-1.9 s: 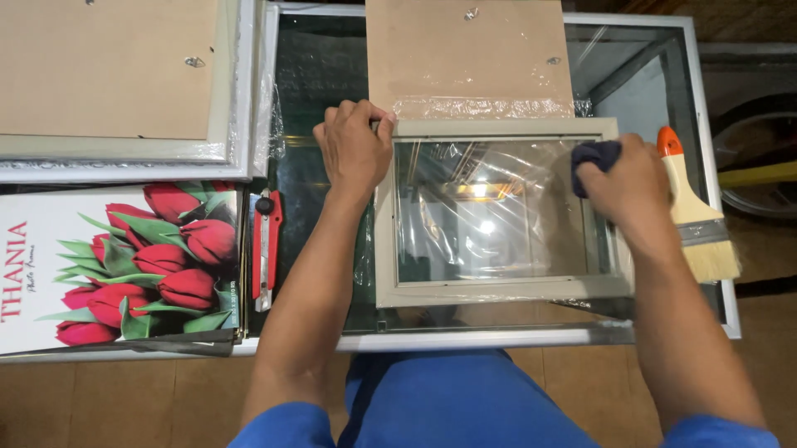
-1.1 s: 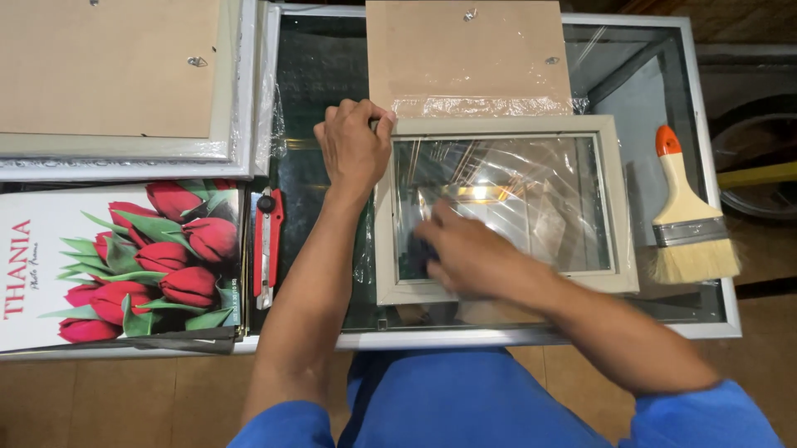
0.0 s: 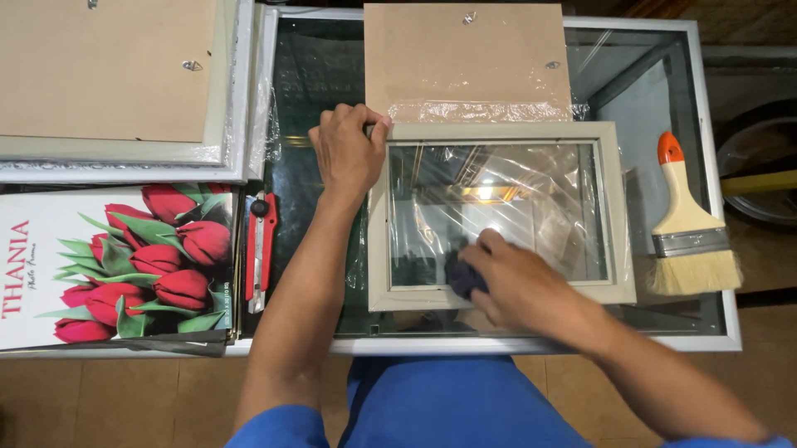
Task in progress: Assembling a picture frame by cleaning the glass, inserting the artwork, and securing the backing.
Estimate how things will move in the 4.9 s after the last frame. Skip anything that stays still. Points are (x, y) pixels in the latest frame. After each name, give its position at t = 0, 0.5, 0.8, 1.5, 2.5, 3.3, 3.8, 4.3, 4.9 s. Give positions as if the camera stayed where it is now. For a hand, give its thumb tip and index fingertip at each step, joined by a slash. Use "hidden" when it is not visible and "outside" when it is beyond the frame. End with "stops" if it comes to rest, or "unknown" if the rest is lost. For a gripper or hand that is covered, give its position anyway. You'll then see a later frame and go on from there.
dark navy cloth: (463, 275) (477, 264) (480, 156) (496, 172) (525, 183) (550, 184) (564, 153) (565, 267) (557, 259)
right hand: (481, 297)/(467, 260) (490, 285)/(475, 248) (489, 181)/(486, 147) (504, 192)/(501, 156) (536, 201)/(529, 172) (557, 206)/(556, 169) (572, 165)/(567, 139) (582, 281)/(555, 251) (557, 284)/(550, 245)

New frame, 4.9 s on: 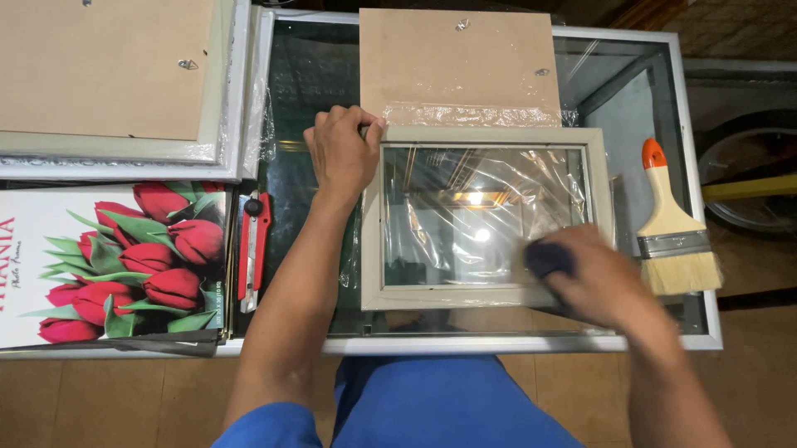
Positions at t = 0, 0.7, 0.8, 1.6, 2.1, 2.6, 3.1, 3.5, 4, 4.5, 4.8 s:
dark navy cloth: (548, 260) (469, 241) (544, 233) (548, 217) (416, 237) (434, 219) (574, 205) (412, 183) (466, 173) (562, 184) (436, 186)
right hand: (548, 284)/(541, 246) (481, 265)/(472, 227) (547, 253)/(547, 217) (547, 235)/(556, 206) (420, 259)/(420, 223) (443, 237)/(442, 214) (571, 220)/(588, 198) (418, 203)/(421, 172) (471, 195)/(482, 162) (556, 200)/(576, 180) (444, 206)/(454, 175)

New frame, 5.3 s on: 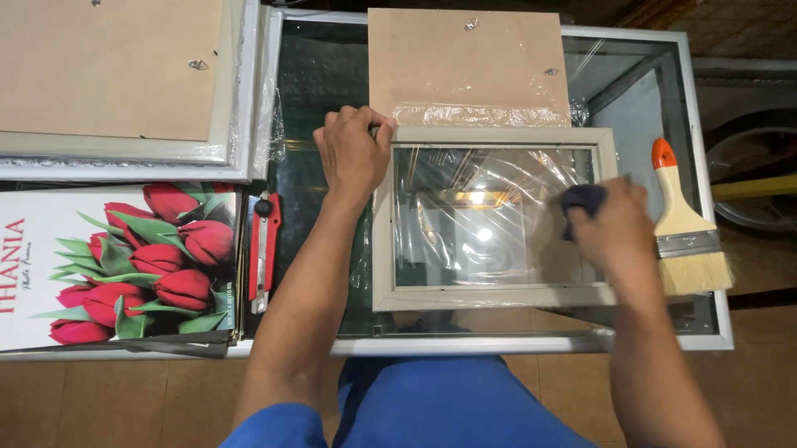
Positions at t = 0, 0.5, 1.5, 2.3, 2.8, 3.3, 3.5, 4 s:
dark navy cloth: (580, 203) (503, 203) (500, 193) (391, 188) (517, 169) (415, 256) (481, 264) (408, 235)
right hand: (578, 214)/(600, 195) (503, 227)/(514, 194) (496, 212)/(511, 184) (401, 208)/(406, 175) (515, 188)/(526, 166) (430, 276)/(417, 246) (498, 285)/(477, 250) (421, 259)/(410, 221)

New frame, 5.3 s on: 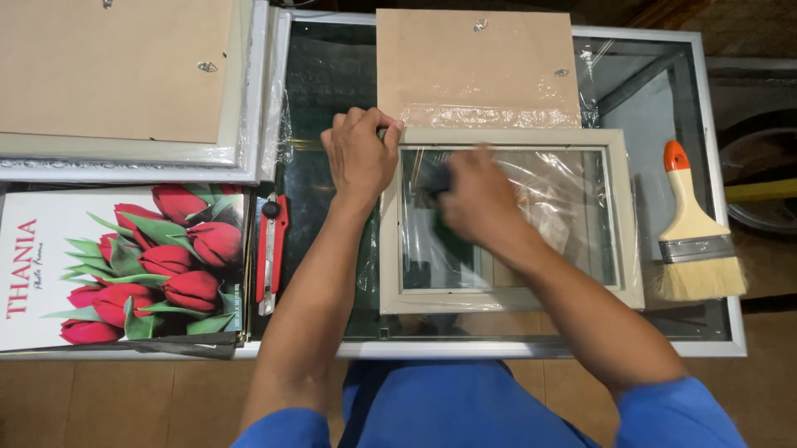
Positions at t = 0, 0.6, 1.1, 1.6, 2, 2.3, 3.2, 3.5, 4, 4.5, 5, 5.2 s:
dark navy cloth: (440, 180) (568, 162) (495, 166) (405, 159) (421, 282) (404, 173) (546, 246) (418, 248) (445, 226) (587, 220) (469, 219) (587, 212)
right hand: (449, 203)/(454, 172) (570, 175)/(579, 154) (504, 186)/(509, 155) (417, 179)/(421, 147) (434, 297)/(420, 262) (414, 192)/(406, 160) (552, 267)/(534, 228) (429, 269)/(415, 230) (456, 249)/(449, 214) (592, 236)/(588, 206) (476, 238)/(470, 202) (587, 233)/(591, 198)

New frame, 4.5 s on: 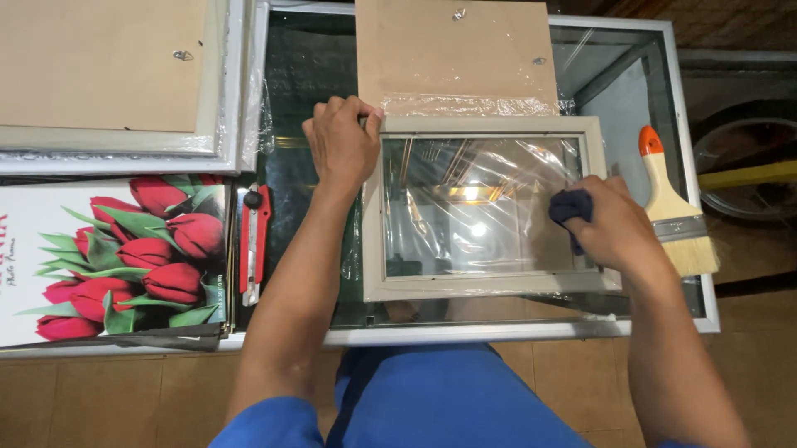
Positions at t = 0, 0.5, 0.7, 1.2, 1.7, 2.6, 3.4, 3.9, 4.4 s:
dark navy cloth: (569, 209) (454, 212) (569, 202) (473, 212) (399, 195) (408, 225) (499, 192) (398, 168) (551, 190)
right hand: (574, 224)/(570, 195) (462, 230)/(455, 195) (570, 222)/(572, 188) (480, 237)/(472, 197) (406, 216)/(404, 177) (421, 243)/(408, 209) (496, 211)/(505, 183) (399, 187)/(417, 145) (555, 206)/(557, 177)

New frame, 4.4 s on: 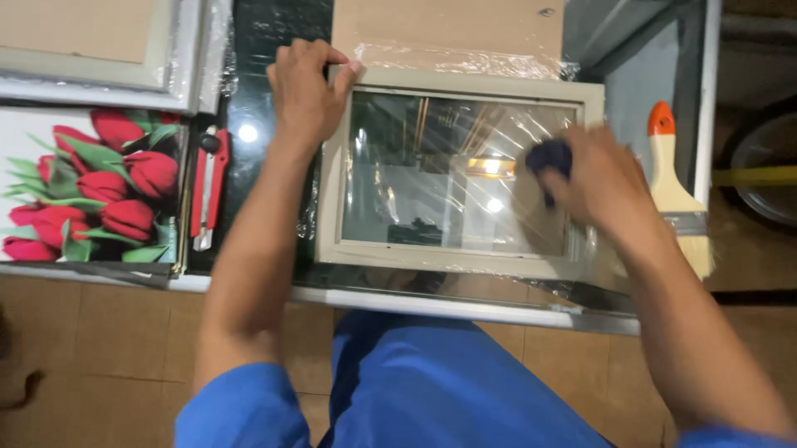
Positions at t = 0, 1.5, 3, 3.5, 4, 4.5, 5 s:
dark navy cloth: (548, 161) (659, 9) outside stops
wide paintbrush with orange-tipped handle: (674, 202) (674, 202) (687, 131) (489, 173) (560, 227) (512, 253) (463, 103)
right hand: (548, 178)/(555, 147) (642, 36)/outside (693, 120)/(695, 101) (486, 168)/(486, 145) (578, 226)/(562, 225) (512, 274)/(498, 264) (475, 105)/(468, 103)

